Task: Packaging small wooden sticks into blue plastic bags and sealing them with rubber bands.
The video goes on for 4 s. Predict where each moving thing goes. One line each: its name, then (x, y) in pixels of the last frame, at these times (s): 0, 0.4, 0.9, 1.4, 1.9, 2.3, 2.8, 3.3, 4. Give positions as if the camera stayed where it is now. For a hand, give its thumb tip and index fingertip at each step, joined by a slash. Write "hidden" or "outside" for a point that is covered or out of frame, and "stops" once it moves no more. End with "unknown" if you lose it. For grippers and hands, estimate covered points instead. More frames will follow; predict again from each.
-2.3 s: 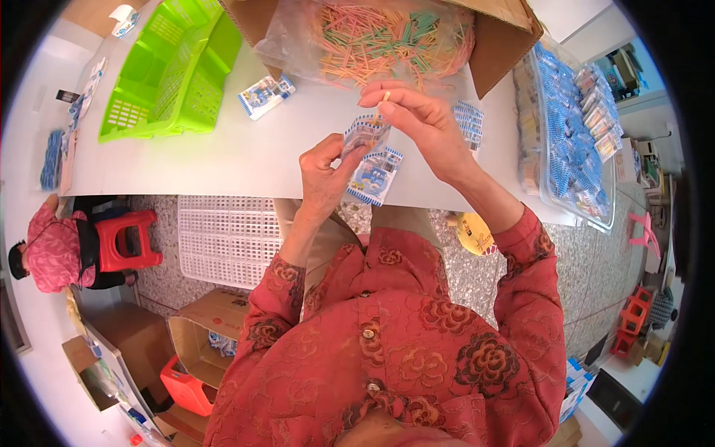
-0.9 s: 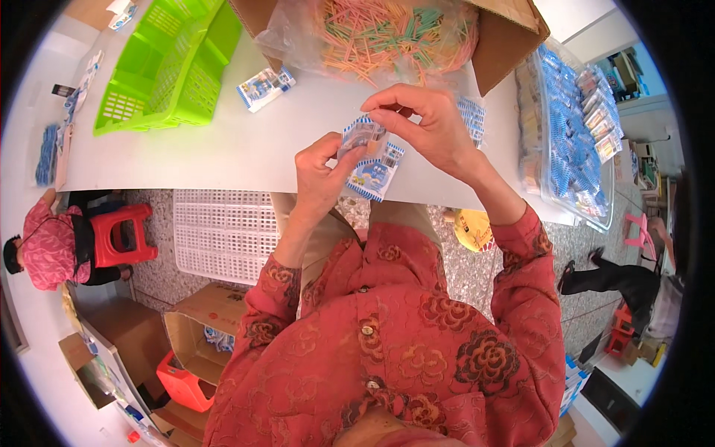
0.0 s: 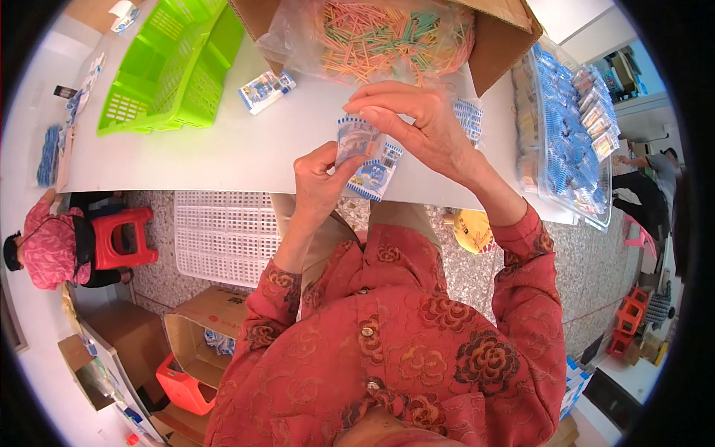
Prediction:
blue and clear plastic bag: (360, 139) (339, 134) (317, 133) (332, 139) (331, 143) (332, 142) (337, 134) (344, 140) (335, 139)
small bunch of green sticks: hidden hidden hidden hidden hidden (407, 31) (397, 88) (379, 76) (344, 137)
left hand: (360, 158)/(358, 152) (344, 156)/(341, 141) (323, 151)/(321, 140) (331, 154)/(329, 146) (332, 156)/(331, 145) (331, 155)/(330, 145) (335, 150)/(332, 146) (339, 152)/(334, 153) (339, 153)/(337, 153)
right hand: (369, 114)/(358, 109) (420, 128)/(423, 126) (411, 131)/(406, 122) (415, 32)/(406, 27) (405, 40)/(395, 33) (410, 38)/(402, 30) (386, 89)/(385, 83) (369, 76)/(364, 69) (359, 145)/(345, 136)

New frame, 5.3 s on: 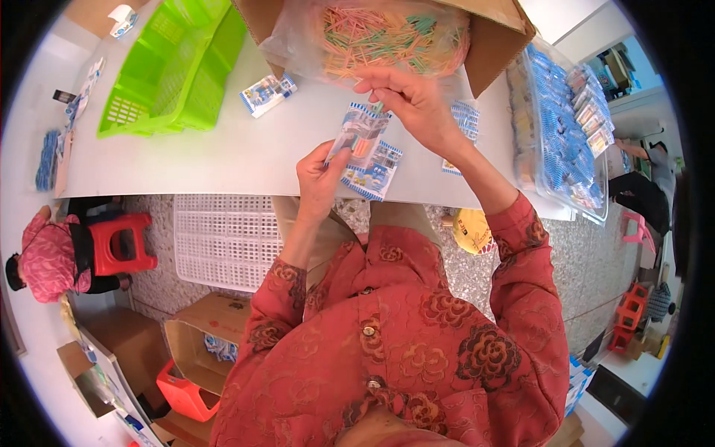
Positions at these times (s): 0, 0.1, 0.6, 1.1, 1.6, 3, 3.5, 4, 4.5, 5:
blue and clear plastic bag: (361, 134) (367, 134) (378, 130) (370, 109) (356, 123) (452, 153) (458, 152) stops
small bunch of green sticks: (377, 111) (380, 108) (373, 132) (359, 123) (349, 133) hidden hidden hidden hidden hidden
left hand: (346, 152)/(349, 140) (347, 150)/(354, 138) (342, 139)/(359, 132) (348, 135)/(353, 117) (356, 140)/(354, 132) (357, 173)/(350, 151) (370, 185)/(349, 153) (373, 183)/(352, 154) (373, 181)/(351, 151) (366, 174)/(362, 179)
right hand: (377, 92)/(358, 78) (382, 87)/(362, 71) (391, 95)/(369, 75) (387, 115)/(381, 110) (371, 135)/(361, 121) (454, 157)/(461, 143) (413, 162)/(418, 138) (391, 161)/(393, 151) (394, 155)/(399, 152) (388, 157)/(390, 151)

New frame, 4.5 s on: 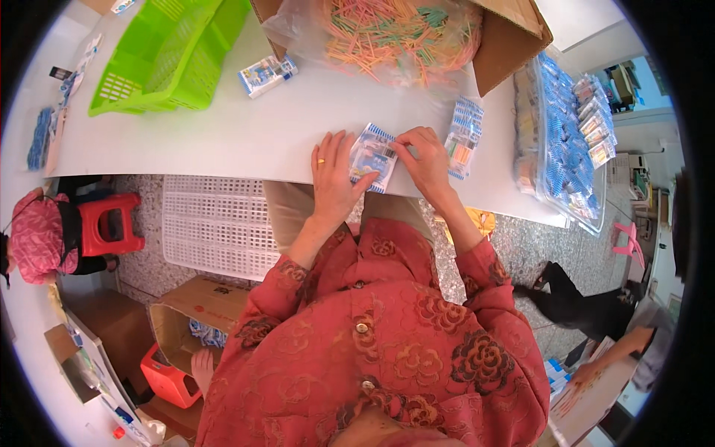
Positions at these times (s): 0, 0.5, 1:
left hand: (370, 171)/(350, 139) (365, 164)/(360, 169) (361, 165)/(357, 165)
right hand: (395, 146)/(400, 144) (390, 149)/(392, 143) (384, 153)/(384, 134)

